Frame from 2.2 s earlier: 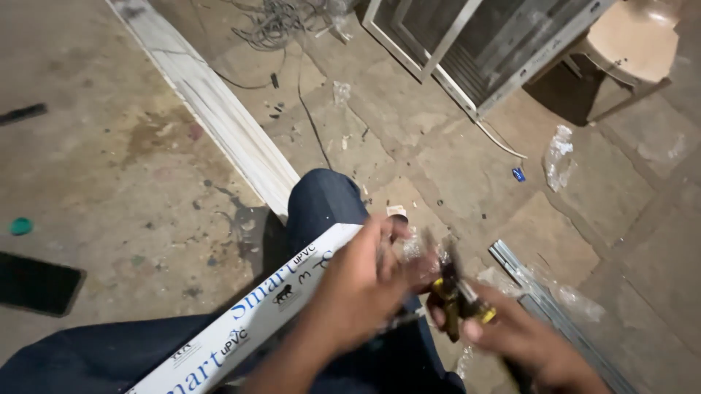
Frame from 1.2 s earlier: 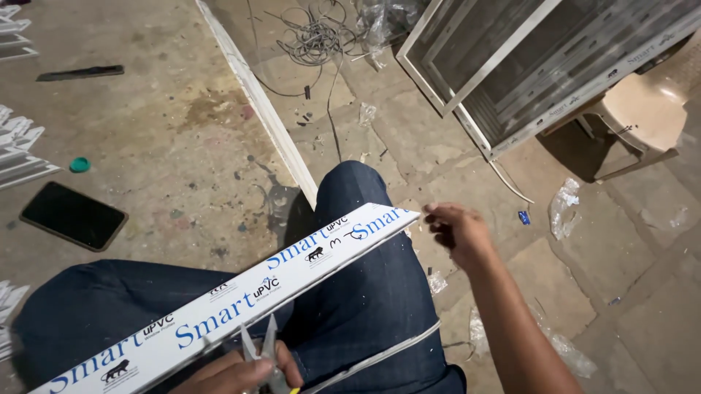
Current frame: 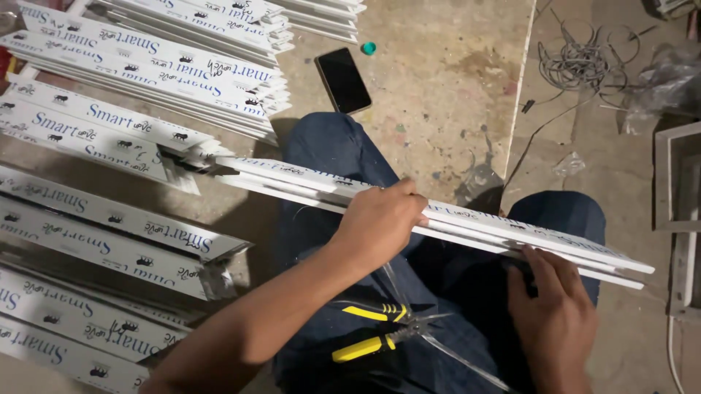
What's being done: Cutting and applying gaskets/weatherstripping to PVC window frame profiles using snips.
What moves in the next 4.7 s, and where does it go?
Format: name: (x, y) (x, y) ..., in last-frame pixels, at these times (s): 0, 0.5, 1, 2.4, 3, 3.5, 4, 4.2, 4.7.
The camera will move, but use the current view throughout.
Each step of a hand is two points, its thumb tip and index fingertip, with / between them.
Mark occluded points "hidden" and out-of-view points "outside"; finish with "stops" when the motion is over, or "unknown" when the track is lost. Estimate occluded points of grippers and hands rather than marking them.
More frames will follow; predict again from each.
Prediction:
white PVC frame profile: (427, 219) (434, 221) (333, 206) (396, 144) (384, 161) (420, 148) (409, 61) (281, 56) (111, 185)
left hand: (421, 219)/(416, 218) (421, 213)/(415, 216) (423, 214)/(419, 202) (353, 217)/(353, 222) (300, 209)/(332, 199) (345, 224)/(342, 200) (338, 214)/(242, 98) (246, 169)/(134, 113) (97, 189)/(64, 219)
right hand: (516, 265)/(531, 247) (517, 257)/(500, 238) (509, 258)/(501, 231) (505, 225)/(492, 206) (478, 147)/(480, 120) (438, 134)/(429, 126) unknown

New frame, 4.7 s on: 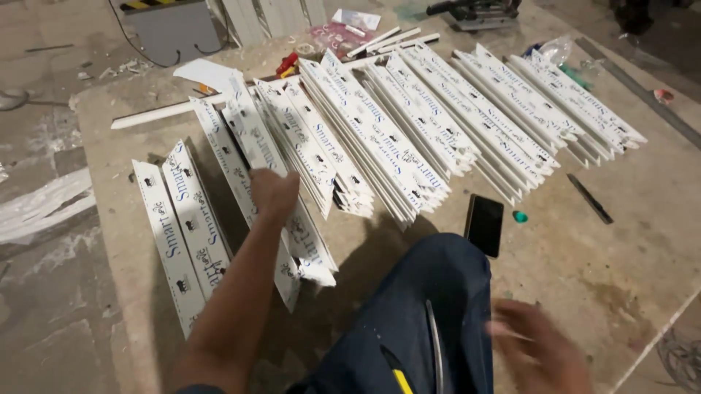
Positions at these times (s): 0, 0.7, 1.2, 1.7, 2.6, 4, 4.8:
yellow-handled snips: (399, 374) hidden hidden hidden hidden hidden (454, 237)
white PVC frame profile: (274, 170) (256, 167) (251, 156) (253, 157) (270, 151) (335, 166) (335, 166)
white PVC frame profile: (234, 181) (234, 181) (239, 177) (235, 174) (244, 173) (454, 153) (454, 153)
left hand: (294, 174)/(261, 176) (271, 181)/(233, 182) (262, 185)/(242, 198) (260, 190)/(246, 203) (266, 204)/(250, 216) unknown
right hand: (495, 323)/(498, 307) (305, 220)/(307, 212) (290, 232)/(296, 211) (294, 230)/(299, 209) (312, 224)/(320, 204) unknown

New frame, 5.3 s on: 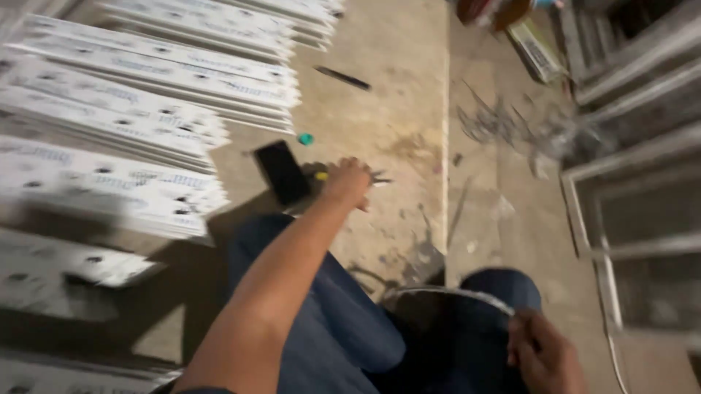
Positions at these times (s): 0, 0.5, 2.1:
yellow-handled snips: (353, 177) (372, 198) (372, 198)
grey weatherstrip length: (460, 292) (542, 254) (426, 364)
left hand: (365, 210)/(364, 173) outside (371, 156)/(392, 145)
right hand: (522, 329)/(515, 322) (594, 305)/(584, 305) outside

